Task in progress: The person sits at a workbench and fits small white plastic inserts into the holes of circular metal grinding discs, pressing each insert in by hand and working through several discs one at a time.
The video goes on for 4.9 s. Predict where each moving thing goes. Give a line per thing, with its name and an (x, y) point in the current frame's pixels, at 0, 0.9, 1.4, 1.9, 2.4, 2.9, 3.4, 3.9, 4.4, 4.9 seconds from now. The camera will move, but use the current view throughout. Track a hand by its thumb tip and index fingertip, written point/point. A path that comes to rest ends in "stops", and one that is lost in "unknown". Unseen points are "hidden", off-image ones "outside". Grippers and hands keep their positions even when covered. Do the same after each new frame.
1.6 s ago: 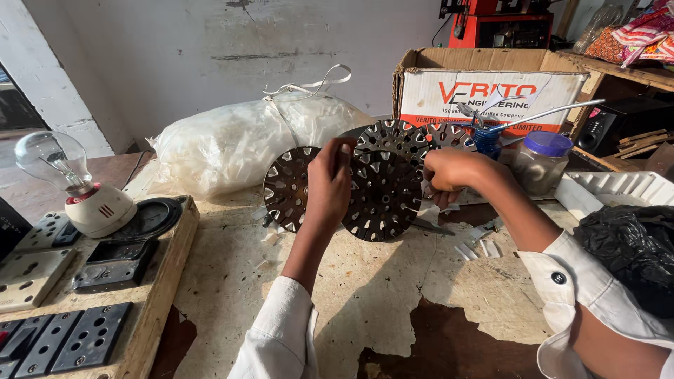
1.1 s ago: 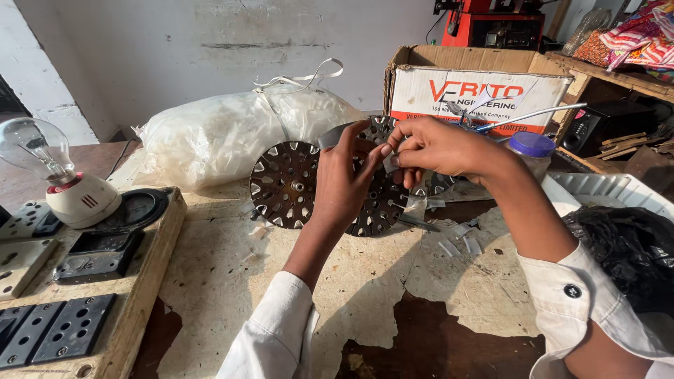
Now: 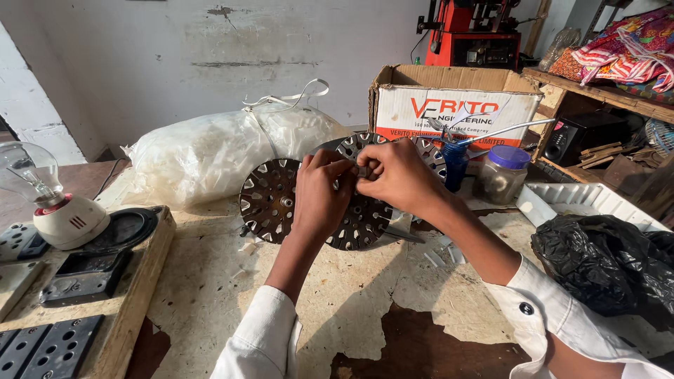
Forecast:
small white plastic insert: hidden hidden hidden hidden hidden hidden (357, 172) (341, 168) (344, 170) (349, 173)
left hand: (350, 175)/(352, 165) (336, 173)/(341, 168) (331, 176)/(339, 170) (347, 182)/(329, 178) (346, 183)/(333, 179) (338, 174)/(334, 178) (329, 169)/(326, 160) (336, 154)/(342, 171) (338, 167)/(331, 161) (324, 173)/(324, 175)
right hand: (360, 179)/(363, 166) (355, 174)/(361, 177) (350, 176)/(359, 180) (327, 205)/(333, 175) (394, 210)/(385, 208) (396, 205)/(392, 198) (363, 168)/(357, 162) (344, 168)/(347, 158) (345, 180)/(339, 161) (347, 171)/(351, 172)

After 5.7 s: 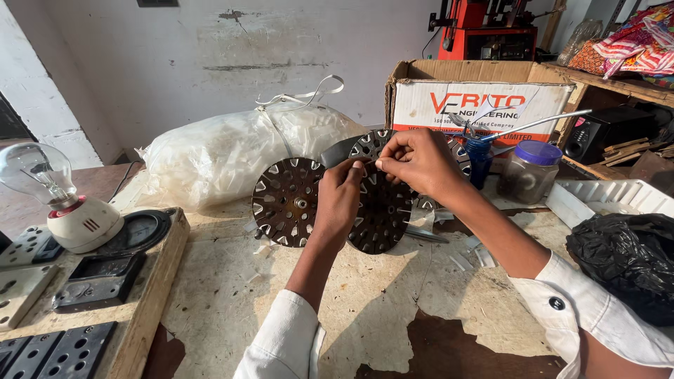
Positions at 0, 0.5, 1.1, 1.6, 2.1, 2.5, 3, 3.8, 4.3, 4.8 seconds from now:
small white plastic insert: (378, 164) (375, 165) (374, 171) (379, 174) (375, 179) hidden hidden hidden hidden hidden
left hand: (358, 161)/(367, 159) (354, 162)/(362, 159) (351, 163)/(358, 160) (350, 163)/(365, 162) (350, 163)/(365, 161) (349, 167)/(353, 167) (375, 183)/(354, 172) (363, 172)/(354, 171) (361, 171)/(357, 171) (360, 170)/(358, 166)
right hand: (378, 161)/(383, 163) (375, 161)/(380, 162) (373, 167)/(378, 165) (374, 170)/(381, 176) (373, 176)/(384, 178) (380, 201)/(380, 152) (372, 207)/(365, 178) (444, 217)/(434, 209) (450, 225)/(451, 221) (426, 194)/(418, 176)

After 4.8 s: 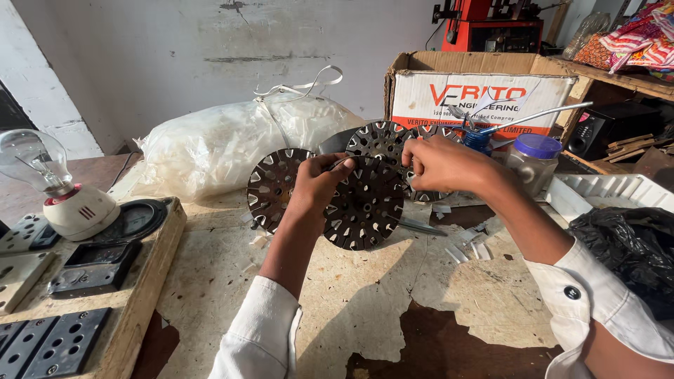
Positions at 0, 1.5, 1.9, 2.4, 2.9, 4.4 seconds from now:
small white plastic insert: hidden (357, 157) (361, 154) (378, 148) (358, 160) hidden
left hand: (353, 160)/(352, 157) (351, 152)/(350, 152) (355, 150)/(354, 153) (341, 150)/(351, 163) (337, 151)/(344, 163) (353, 161)/(344, 161)
right hand: (419, 184)/(412, 167) (366, 166)/(357, 143) (363, 165)/(359, 150) (377, 146)/(380, 147) (359, 159)/(364, 161) (441, 211)/(444, 210)

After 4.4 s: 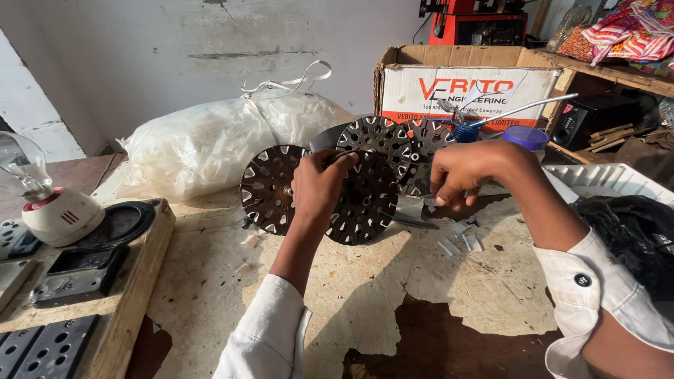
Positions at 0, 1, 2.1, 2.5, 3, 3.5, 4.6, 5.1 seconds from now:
small white plastic insert: hidden hidden (366, 152) (350, 148) (350, 147) (376, 170) (375, 164) (370, 163)
left hand: (352, 157)/(342, 157) (353, 156)/(340, 155) (362, 152)/(356, 159) (345, 148)/(344, 161) (346, 146)/(349, 159) (337, 151)/(335, 163) (368, 165)/(347, 162) (372, 172)/(355, 161)
right hand: (438, 204)/(441, 203) (424, 197)/(429, 196) (372, 144)/(360, 141) (362, 164)/(352, 140) (356, 152)/(355, 138) (378, 168)/(382, 172) (383, 181)/(404, 162) (455, 215)/(443, 189)

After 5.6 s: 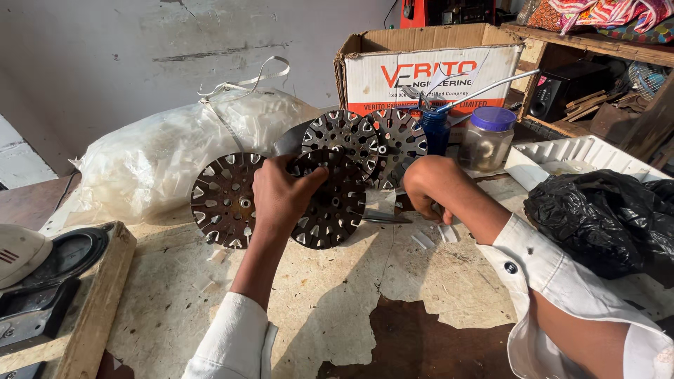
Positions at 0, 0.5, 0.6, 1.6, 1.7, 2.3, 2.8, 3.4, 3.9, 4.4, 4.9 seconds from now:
dark slotted metal disc: (324, 200) (318, 202) (318, 202) (317, 203) (317, 203) (316, 204) (314, 203) stops
small white plastic insert: hidden (402, 204) (388, 191) (306, 145) (304, 151) (300, 153) (330, 166) (329, 172) (323, 167) (334, 163) (325, 171)
left hand: (322, 172)/(305, 162) (316, 168)/(298, 167) (316, 171)/(304, 172) (295, 147)/(306, 160) (301, 153)/(306, 159) (283, 147)/(300, 155) (287, 152)/(300, 172) (281, 156)/(291, 171) (276, 156)/(285, 174) (277, 157)/(286, 171) (280, 156)/(285, 178)
right hand: (441, 223)/(446, 220) (408, 195)/(401, 197) (392, 189)/(385, 193) (315, 150)/(306, 142) (311, 155)/(300, 144) (308, 163)/(304, 149) (329, 161)/(338, 160) (323, 165)/(332, 161) (320, 162)/(332, 161) (328, 158)/(334, 144) (326, 166)/(337, 144)

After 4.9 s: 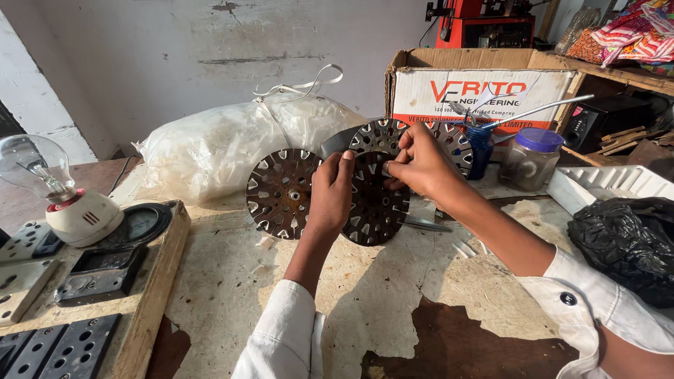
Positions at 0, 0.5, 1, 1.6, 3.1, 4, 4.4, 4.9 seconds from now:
small white plastic insert: (464, 249) (464, 249) (464, 249) (464, 249) (464, 249) (444, 222) (377, 151) (363, 153)
left hand: (348, 151)/(347, 173) (353, 152)/(349, 175) (349, 154)/(356, 163) (351, 152)/(354, 165) (345, 154)/(349, 161) (332, 164)/(336, 162) (369, 158)/(367, 150) (356, 153)/(360, 153)
right hand: (388, 165)/(400, 145) (390, 163)/(401, 143) (382, 164)/(399, 138) (384, 181)/(370, 161) (418, 199)/(405, 184) (444, 205)/(434, 195) (381, 137)/(394, 126) (370, 165)/(366, 145)

